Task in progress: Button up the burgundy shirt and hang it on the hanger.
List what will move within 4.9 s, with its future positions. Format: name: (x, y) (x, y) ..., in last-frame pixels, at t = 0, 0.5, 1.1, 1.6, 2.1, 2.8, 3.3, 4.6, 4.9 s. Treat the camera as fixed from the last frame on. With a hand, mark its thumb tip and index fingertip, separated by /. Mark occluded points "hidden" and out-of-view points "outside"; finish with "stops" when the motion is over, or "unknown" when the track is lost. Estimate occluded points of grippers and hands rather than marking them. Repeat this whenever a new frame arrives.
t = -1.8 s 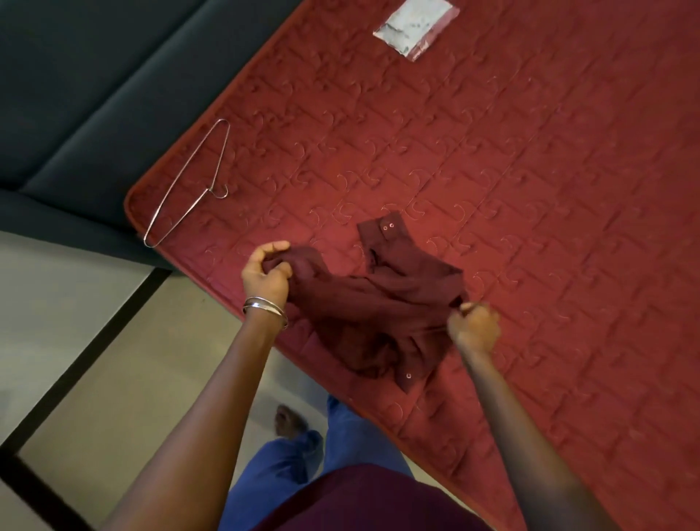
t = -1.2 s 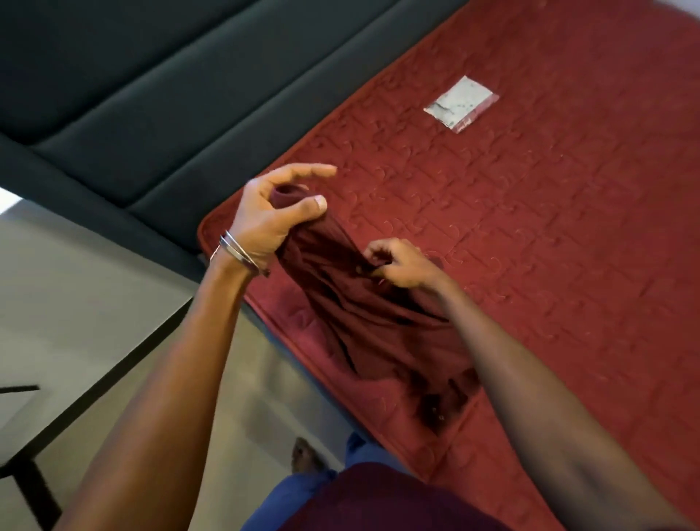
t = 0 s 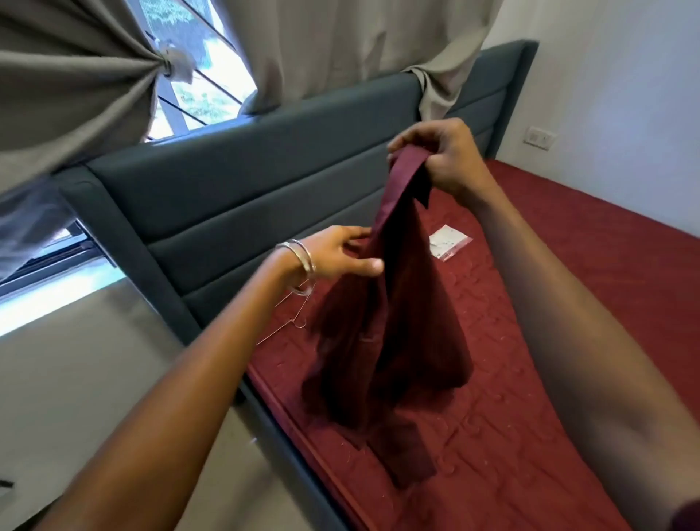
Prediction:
burgundy button-up shirt: (388, 323) (364, 333) (402, 295) (393, 322) (391, 390) (397, 355) (392, 352) (400, 358) (400, 360)
left hand: (385, 269)/(381, 247) (367, 212)/(368, 209) (369, 236)/(363, 237) (301, 165)/(302, 164) (331, 249)/(331, 263) (364, 370)/(355, 365) (328, 416)/(307, 414) (390, 420)/(386, 420) (393, 416)/(387, 421)
right hand: (401, 166)/(389, 151) (381, 274)/(384, 226) (450, 111)/(421, 104) (504, 224)/(509, 209) (481, 278)/(481, 275) (443, 377)/(441, 369) (439, 449)/(450, 451) (440, 442)/(446, 439) (440, 434)/(447, 437)

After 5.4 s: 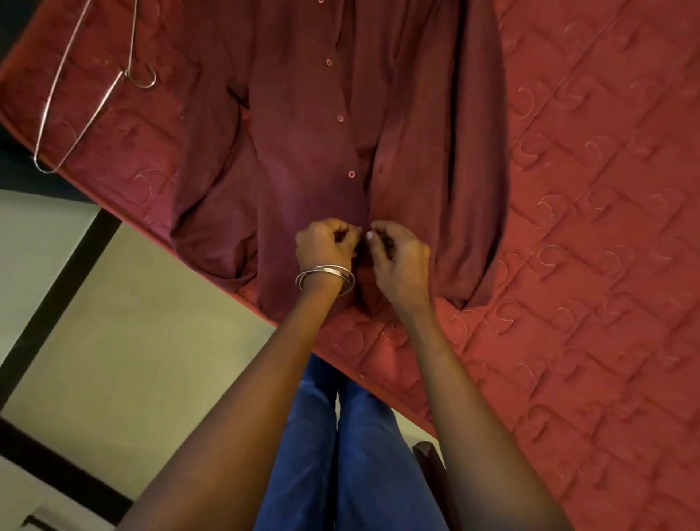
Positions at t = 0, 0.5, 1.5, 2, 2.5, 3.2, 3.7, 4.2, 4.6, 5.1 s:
burgundy button-up shirt: (361, 120) (359, 123) (358, 129) (357, 138) (353, 136) (354, 138) (349, 137) (349, 133) (344, 133) (344, 136)
left hand: (355, 227)/(357, 234) (361, 224)/(356, 231) (362, 227)/(354, 234) (358, 236)/(358, 246) (359, 232)/(356, 240) (369, 233)/(363, 242) (347, 243)/(347, 252) (336, 233)/(335, 242) (302, 233)/(297, 248) (315, 243)/(311, 247)
right hand: (374, 232)/(371, 226) (369, 231)/(369, 226) (444, 234)/(441, 232) (392, 255)/(395, 250) (364, 248)/(369, 232) (371, 249)/(380, 245) (371, 243)/(371, 242) (442, 259)/(447, 242) (355, 320)/(352, 310) (368, 259)/(381, 248)

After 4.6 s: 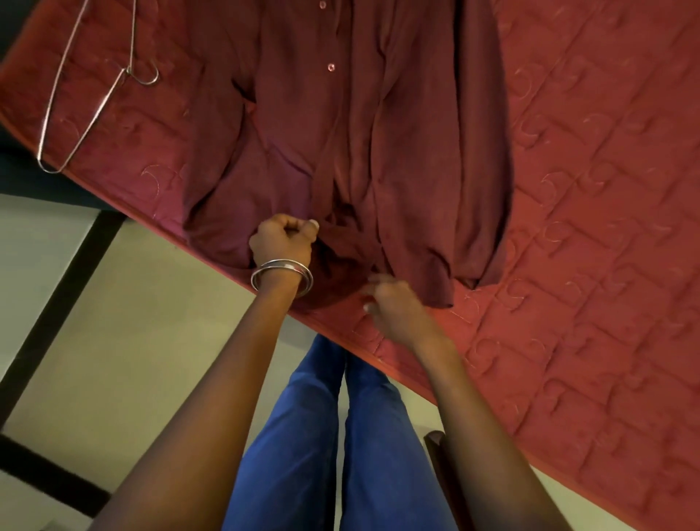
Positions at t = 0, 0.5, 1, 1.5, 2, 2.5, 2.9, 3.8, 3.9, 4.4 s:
left hand: (317, 217)/(313, 233) (329, 227)/(325, 232) (363, 221)/(358, 229) (375, 222)/(375, 229) (370, 221)/(367, 227) (373, 212)/(370, 216) (377, 211)/(372, 218) (359, 202)/(355, 227) (344, 207)/(344, 211) (311, 285)/(303, 271)
right hand: (371, 303)/(366, 295) (380, 243)/(392, 232) (389, 228)/(387, 214) (387, 236)/(386, 220) (384, 231)/(376, 226) (376, 226)/(376, 224) (382, 221)/(380, 212) (380, 220)/(374, 222) (401, 225)/(391, 219) (442, 263)/(449, 252)

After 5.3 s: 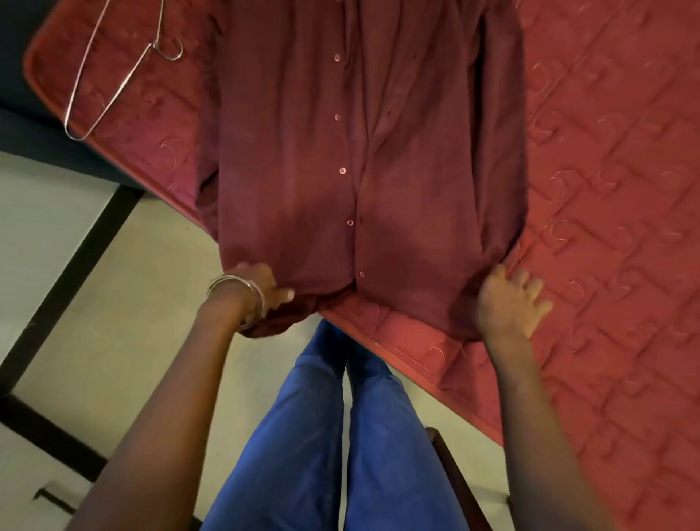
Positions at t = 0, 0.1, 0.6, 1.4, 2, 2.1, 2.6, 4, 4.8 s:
left hand: (293, 293)/(271, 298) (311, 251)/(304, 254) (349, 222)/(349, 222) (345, 216)/(344, 225) (339, 219)/(331, 225) (340, 218)/(335, 226) (328, 185)/(331, 182) (350, 161)/(349, 162) (340, 159)/(327, 165)
right hand: (490, 295)/(501, 277) (440, 260)/(440, 246) (363, 225)/(365, 219) (358, 222)/(355, 221) (349, 230)/(352, 225) (352, 229)/(354, 226) (375, 185)/(375, 187) (362, 170)/(356, 167) (356, 168)/(356, 170)

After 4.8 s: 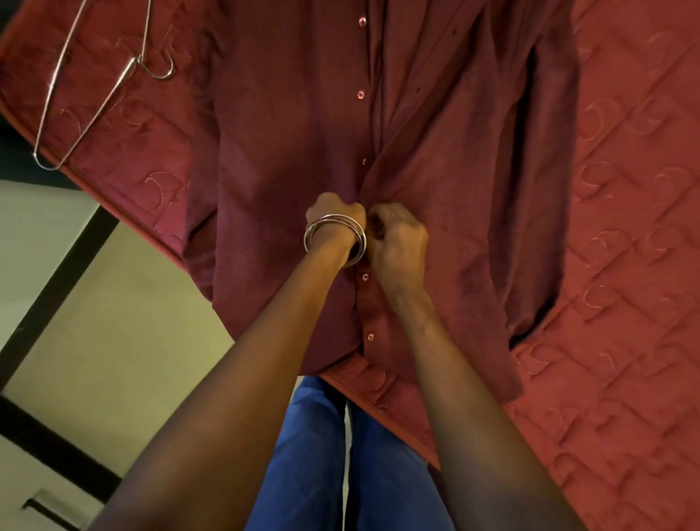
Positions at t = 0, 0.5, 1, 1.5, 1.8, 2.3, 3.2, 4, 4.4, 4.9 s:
burgundy button-up shirt: (377, 175) (378, 165) (377, 160) (373, 160) (375, 162) (374, 160) stops
left hand: (351, 207)/(336, 208) (336, 185)/(335, 182) (369, 158)/(364, 162) (368, 148)/(365, 154) (372, 153)/(369, 159) (364, 157)/(364, 157) (363, 139)/(355, 125) (367, 150)/(350, 134) (344, 129)/(340, 110) (357, 94)/(353, 95)
right hand: (370, 222)/(370, 224) (401, 179)/(402, 178) (408, 154)/(413, 154) (382, 155)/(383, 150) (382, 159)/(384, 151) (383, 160)/(369, 167) (372, 158)/(374, 157) (381, 156)/(377, 151) (404, 146)/(394, 133) (396, 91)/(396, 88)

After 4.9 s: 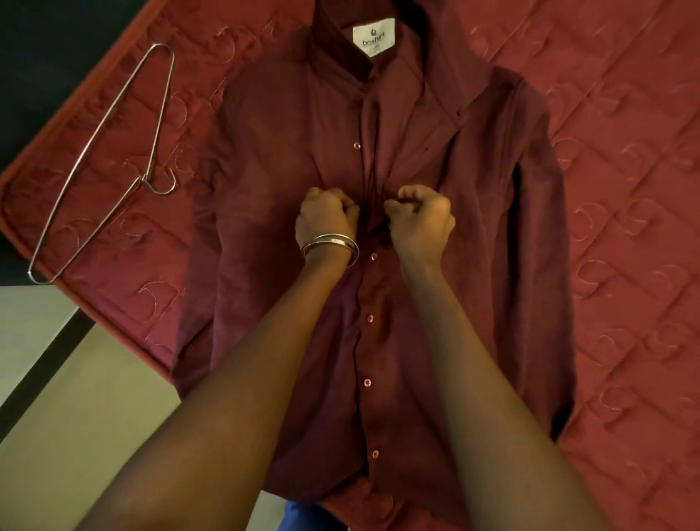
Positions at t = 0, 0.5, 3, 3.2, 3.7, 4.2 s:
burgundy button-up shirt: (373, 261) (371, 260) (368, 341) (369, 350) (366, 339) (357, 319)
left hand: (352, 203)/(348, 202) (368, 196)/(370, 198) (190, 350)/(156, 344) (208, 331)/(179, 326) (306, 151)/(292, 166) (264, 124)/(273, 145)
right hand: (389, 203)/(390, 202) (378, 199)/(373, 190) (513, 351)/(541, 344) (498, 318)/(509, 299) (403, 153)/(424, 148) (420, 104)/(411, 136)

